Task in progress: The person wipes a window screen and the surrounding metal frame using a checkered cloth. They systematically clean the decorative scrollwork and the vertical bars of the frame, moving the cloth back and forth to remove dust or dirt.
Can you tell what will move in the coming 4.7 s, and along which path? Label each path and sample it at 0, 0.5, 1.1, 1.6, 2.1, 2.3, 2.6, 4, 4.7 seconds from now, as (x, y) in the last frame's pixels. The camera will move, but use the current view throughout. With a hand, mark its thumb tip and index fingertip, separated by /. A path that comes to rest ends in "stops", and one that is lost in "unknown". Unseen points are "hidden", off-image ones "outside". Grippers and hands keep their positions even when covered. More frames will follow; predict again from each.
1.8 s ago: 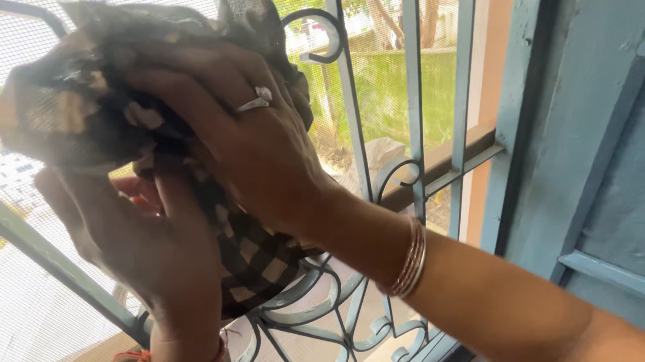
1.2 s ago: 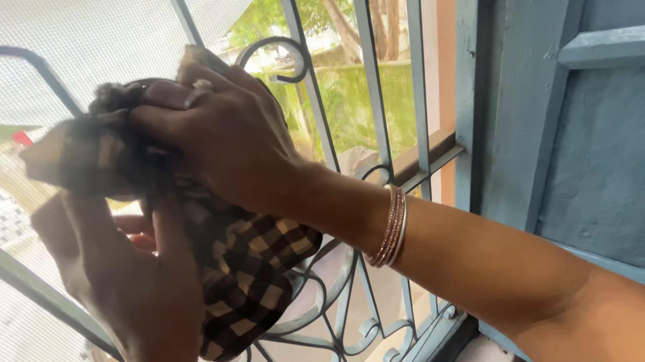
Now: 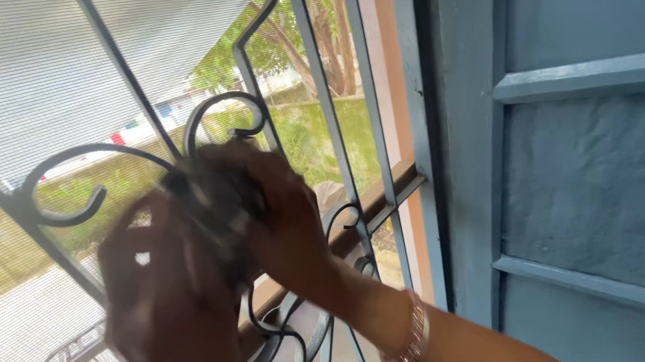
dark checkered cloth: (222, 216) (204, 217) (217, 256) (212, 224) (230, 291) (229, 289) (212, 273) (219, 246) (206, 251)
left hand: (210, 217)/(177, 185) (209, 247)/(192, 218) (211, 265)/(189, 242) (181, 249)/(144, 220) (208, 308)/(149, 279) (213, 315)/(182, 294) (214, 327)/(218, 307) (249, 277)/(187, 236) (195, 289)/(148, 240)
right hand: (224, 204)/(217, 158) (231, 212)/(216, 167) (217, 248)/(218, 185) (219, 221)/(212, 196) (238, 262)/(238, 221) (210, 242)/(216, 197) (197, 235)/(193, 203) (226, 262)/(211, 232) (173, 269)/(202, 212)

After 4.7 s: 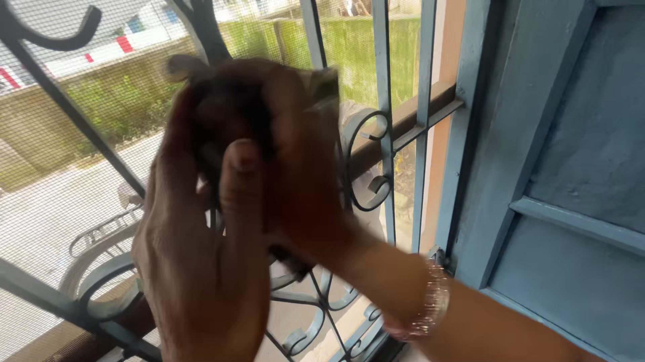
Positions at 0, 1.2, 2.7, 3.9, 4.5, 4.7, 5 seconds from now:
dark checkered cloth: (247, 121) (318, 171) (299, 147) (309, 185) (303, 197) (319, 182) (249, 141)
left hand: (238, 154)/(181, 104) (272, 142)/(222, 101) (280, 169)/(211, 126) (239, 148)/(183, 107) (256, 146)/(190, 100) (263, 146)/(197, 103) (252, 157)/(216, 130)
right hand: (213, 130)/(244, 76) (322, 113)/(336, 48) (293, 104)/(303, 55) (287, 134)/(278, 97) (284, 143)/(288, 104) (305, 99)/(321, 75) (243, 137)/(251, 94)

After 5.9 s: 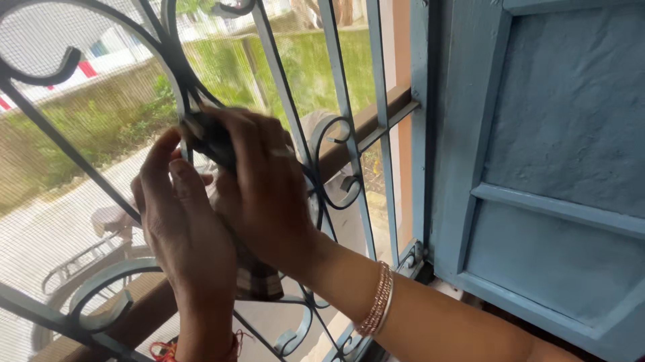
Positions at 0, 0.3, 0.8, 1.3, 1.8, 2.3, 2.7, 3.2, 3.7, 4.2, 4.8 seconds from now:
dark checkered cloth: (222, 166) (229, 153) (251, 191) (255, 188) (265, 239) (274, 229) (250, 300) (216, 243) (231, 221) (238, 215) (204, 203)
left hand: (175, 163)/(170, 136) (183, 159)/(164, 128) (142, 178)/(164, 135) (143, 171)/(161, 137) (120, 219)/(155, 164) (175, 284)/(161, 228) (150, 286)/(137, 231) (163, 261)/(112, 228) (190, 257)/(101, 222) (179, 274)/(97, 223) (180, 254)/(132, 195)
right hand: (225, 161)/(216, 109) (214, 133)/(212, 97) (194, 139)/(186, 122) (205, 151)/(207, 148) (222, 178)/(184, 154) (223, 189)/(206, 176) (193, 249)/(181, 252) (169, 267)/(163, 251) (168, 234)/(154, 218) (207, 172)/(157, 165) (184, 194)/(165, 141)

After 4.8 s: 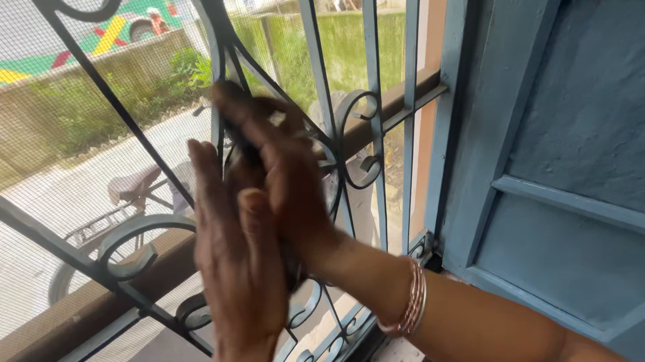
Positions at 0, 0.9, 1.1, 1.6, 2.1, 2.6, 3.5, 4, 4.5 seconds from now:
dark checkered cloth: (257, 161) (282, 28) (236, 10) outside outside outside outside outside outside
left hand: (248, 197)/(195, 145) (260, 81)/(190, 42) (224, 65)/(204, 37) outside (222, 12)/outside outside outside unknown
right hand: (239, 150)/(227, 97) (291, 33)/outside (210, 40)/outside outside outside outside outside outside outside

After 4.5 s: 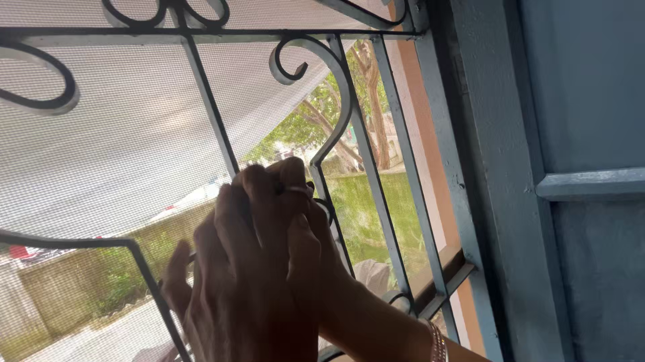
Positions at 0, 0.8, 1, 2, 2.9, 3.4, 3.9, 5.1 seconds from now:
dark checkered cloth: (248, 124) (252, 195) (191, 42) (253, 88) (283, 37) (283, 39) (269, 98) (202, 45)
left hand: (292, 219)/(237, 163) (184, 47)/outside (146, 23)/outside (153, 35)/(112, 5) (135, 32)/(105, 10) (146, 44)/(112, 11) (148, 47)/(105, 10) (148, 51)/outside
right hand: (224, 210)/(235, 217) (202, 139)/(212, 108) outside outside outside outside outside outside

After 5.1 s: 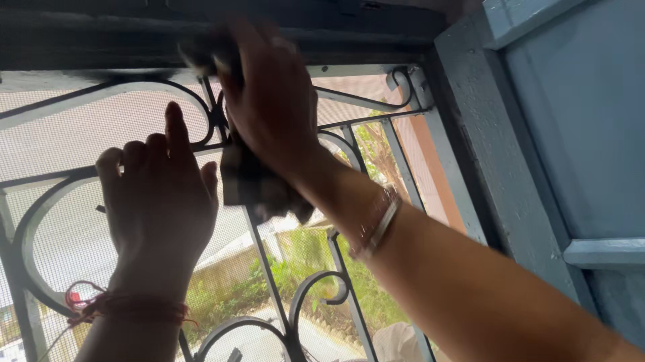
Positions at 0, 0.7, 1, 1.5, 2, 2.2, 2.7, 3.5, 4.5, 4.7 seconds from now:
dark checkered cloth: (250, 161) (236, 176) (258, 161) (253, 174) (253, 179) (262, 181) (274, 178) (290, 152) (278, 208) (244, 206)
left hand: (210, 166)/(166, 108) (210, 169)/(171, 116) (211, 166)/(166, 108) (217, 170)/(170, 109) (221, 175)/(176, 110) (217, 175)/(181, 109) (215, 172)/(190, 131) (207, 155)/(171, 113) (202, 155)/(147, 102) (198, 164)/(138, 97)
right hand: (223, 67)/(230, 30) (181, 91)/(193, 80) (196, 92)/(196, 82) (179, 93)/(203, 82) (192, 96)/(198, 84) (190, 104)/(206, 90) (218, 90)/(227, 85) (225, 63)/(235, 37) (206, 135)/(192, 101) (175, 128)/(167, 98)

